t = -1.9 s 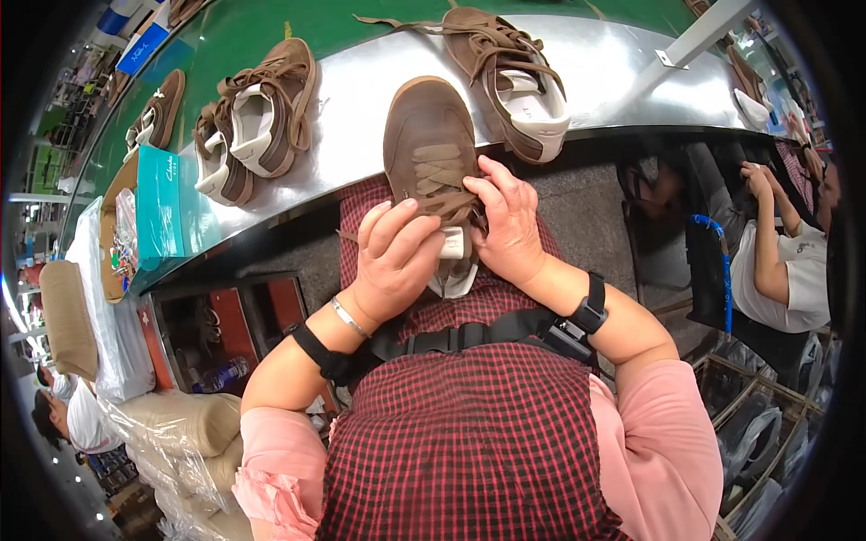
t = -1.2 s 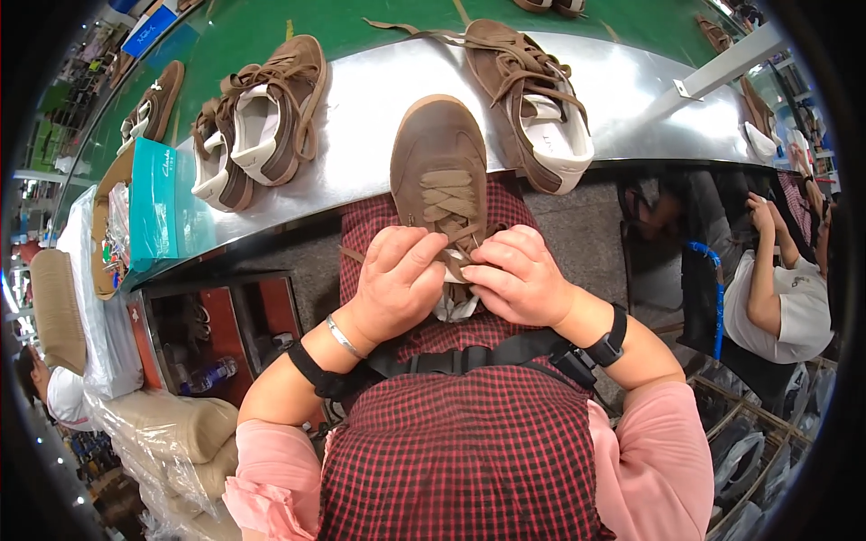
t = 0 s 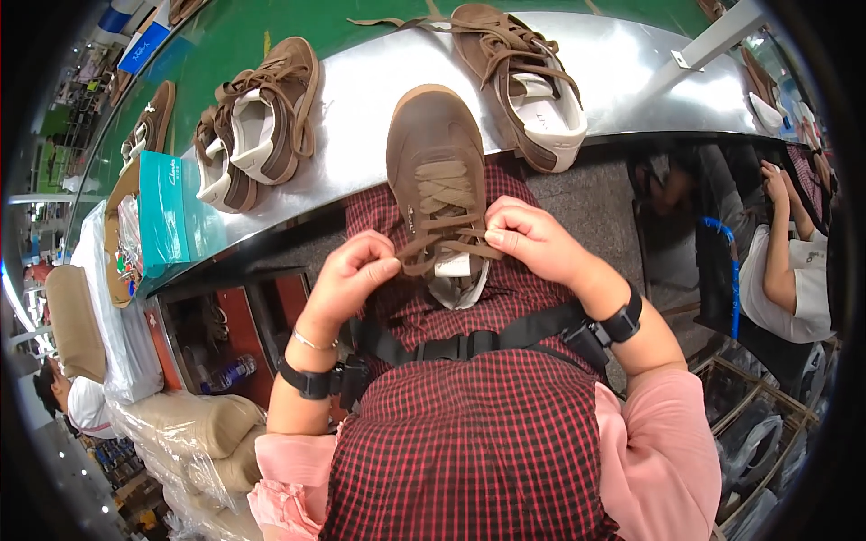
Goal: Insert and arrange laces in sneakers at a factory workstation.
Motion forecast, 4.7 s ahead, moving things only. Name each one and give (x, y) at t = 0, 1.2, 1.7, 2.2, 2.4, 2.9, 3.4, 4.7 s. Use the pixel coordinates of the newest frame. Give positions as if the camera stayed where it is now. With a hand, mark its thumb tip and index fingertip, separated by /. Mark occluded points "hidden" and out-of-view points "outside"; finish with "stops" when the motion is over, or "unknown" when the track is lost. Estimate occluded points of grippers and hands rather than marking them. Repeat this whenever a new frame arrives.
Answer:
left hand: (398, 265)/(386, 269) (377, 238)/(373, 222) (432, 263)/(434, 253) (375, 278)/(362, 291) (377, 267)/(347, 274) (292, 229)/(290, 252) (346, 289)/(339, 286) (433, 164)/(419, 126)
right hand: (486, 241)/(490, 240) (510, 223)/(517, 217) (472, 249)/(467, 225) (468, 252)/(467, 242) (484, 249)/(482, 238) (482, 243)/(489, 237) (477, 274)/(472, 269) (480, 261)/(478, 206)

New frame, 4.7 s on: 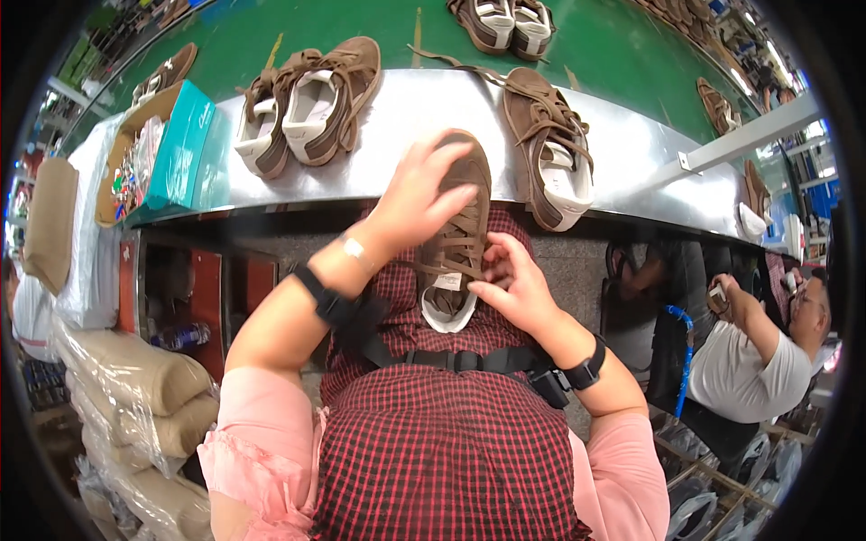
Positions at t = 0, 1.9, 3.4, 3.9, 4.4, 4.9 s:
brown sneaker with brown laces: (455, 230) (448, 221) (440, 216) (440, 215) (444, 219) (438, 187)
left hand: (466, 193)/(465, 158) (434, 323)/(434, 312) (432, 260)/(439, 226) (433, 271)/(452, 253) (439, 276)/(441, 267) (404, 207)/(416, 188)
right hand: (474, 289)/(485, 242) (473, 287)/(476, 280) (462, 293)/(455, 280) (470, 256)/(471, 230) (467, 277)/(450, 246) (554, 97)/(550, 69)

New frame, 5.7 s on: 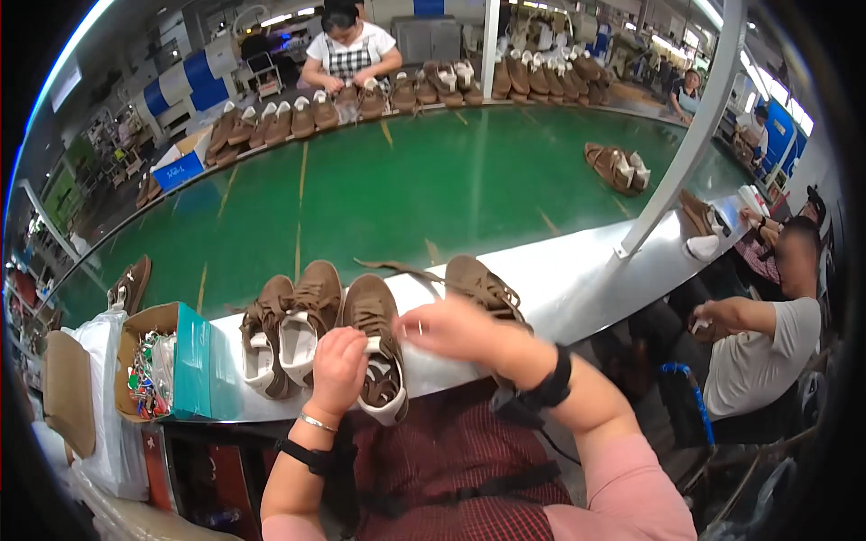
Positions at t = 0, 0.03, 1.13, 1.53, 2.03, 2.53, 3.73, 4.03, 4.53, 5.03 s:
brown sneaker with brown laces: (375, 345) (371, 345) (371, 327) (371, 332) (368, 350) stops
brown sneaker with brown laces: (487, 298) (487, 298) (487, 298) (487, 298) (482, 306) (454, 385) (438, 408) (440, 401) (440, 417) (445, 410)
left hand: (359, 355)/(362, 340) (357, 359)/(360, 344) (409, 398)/(392, 376) (405, 382)/(401, 369) (456, 385)/(451, 367) (437, 444)/(441, 415) (421, 486)/(435, 473) (416, 440)/(422, 432) outside (455, 390)/(458, 370)
right hand: (405, 343)/(398, 335) (397, 317)/(388, 307) (379, 355)/(371, 345) (375, 355)/(376, 348) (491, 374)/(491, 365) (467, 468)/(459, 464) (497, 490)/(492, 487) (507, 419)/(502, 416) (466, 483)/(446, 476) (492, 501)/(496, 494)

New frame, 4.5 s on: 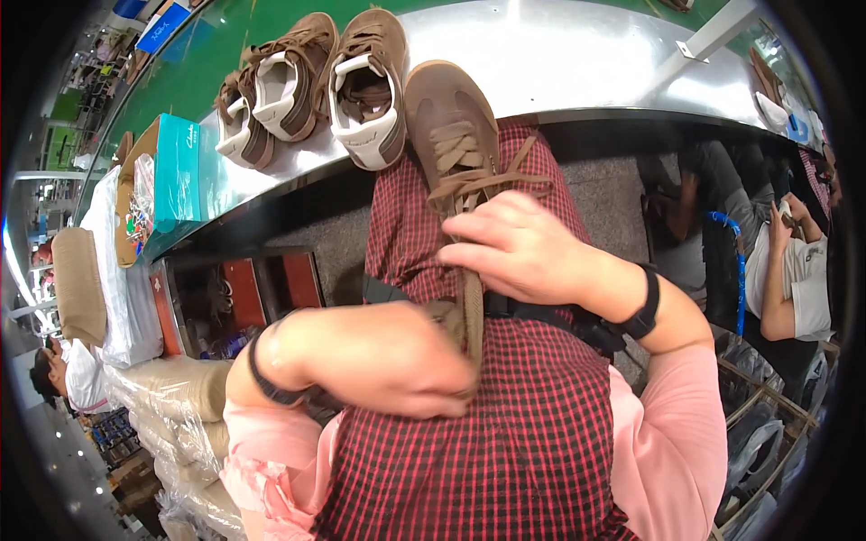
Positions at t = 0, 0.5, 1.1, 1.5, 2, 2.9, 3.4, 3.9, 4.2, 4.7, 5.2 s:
left hand: (458, 401)/(443, 382) (478, 132)/(482, 103) (449, 276)/(451, 265) (443, 214)/(433, 178) (447, 231)/(450, 209) (467, 198)/(460, 200) (474, 194)/(458, 188) (463, 218)/(452, 205) (436, 193)/(434, 205) (274, 201)/(283, 218) (310, 139)/(308, 136)
right hand: (486, 264)/(459, 247) (518, 295)/(524, 286) (619, 332)/(606, 330) (620, 346)/(599, 342) (581, 174)/(576, 144) (490, 193)/(485, 181) (488, 195)/(485, 185) (484, 190)/(495, 180) (485, 182)/(503, 177) (502, 187)/(511, 180) (492, 193)/(501, 175)

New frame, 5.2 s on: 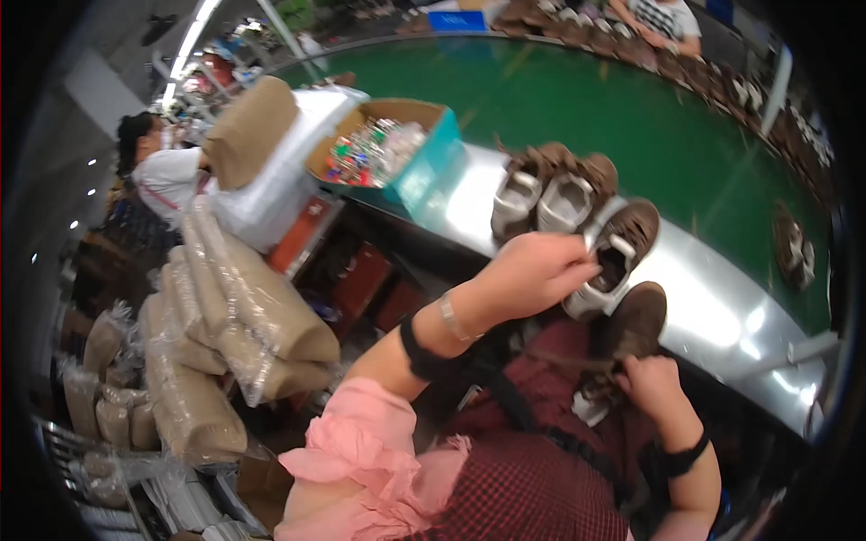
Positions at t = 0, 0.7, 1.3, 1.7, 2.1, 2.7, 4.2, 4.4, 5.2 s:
left hand: (589, 281)/(585, 275) (662, 321)/(667, 311) (665, 320)/(668, 311) (663, 322)/(666, 313) (660, 321)/(661, 312) (645, 323)/(651, 296) (370, 160)/(393, 171) (589, 310)/(597, 311) (609, 293)/(614, 282)
right hand: (616, 380)/(630, 372) (624, 380)/(626, 377) (631, 389)/(635, 386) (646, 423)/(654, 406) (601, 429)/(602, 442) unknown

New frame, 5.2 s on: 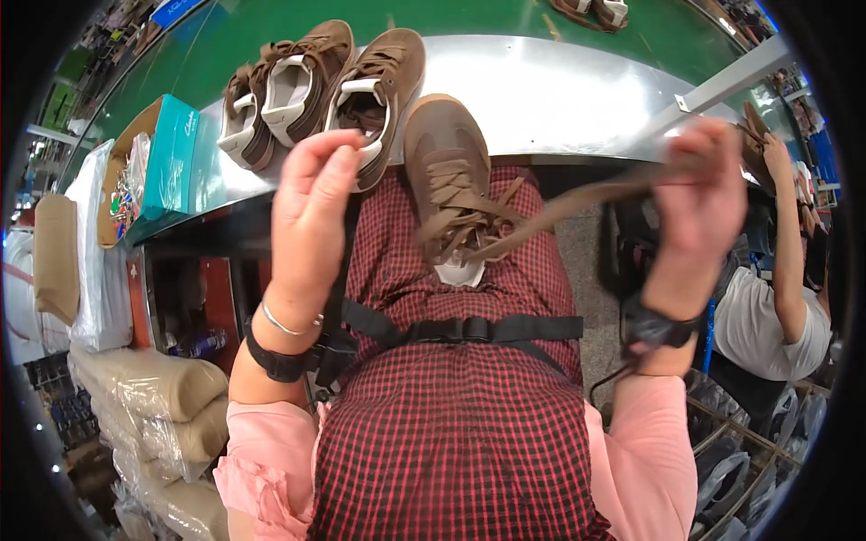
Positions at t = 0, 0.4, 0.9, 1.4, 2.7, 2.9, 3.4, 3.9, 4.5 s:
brown sneaker with brown laces: (449, 187) (448, 190) (445, 185) (441, 187) (434, 191) stops
left hand: (345, 151)/(362, 133) (445, 280)/(457, 259) (438, 249)/(445, 233) (430, 258)/(437, 239) (423, 258)/(432, 239) (425, 266)/(437, 239) (423, 261)/(426, 239) (429, 263)/(437, 232) (422, 260)/(442, 246)
right hand: (725, 143)/(716, 139) (586, 148)/(580, 123) (458, 200)/(455, 189) (463, 201)/(456, 196) (462, 201)/(459, 196) (471, 215)/(475, 212) (483, 147)/(480, 141) (496, 189)/(480, 185) (438, 225)/(428, 214)

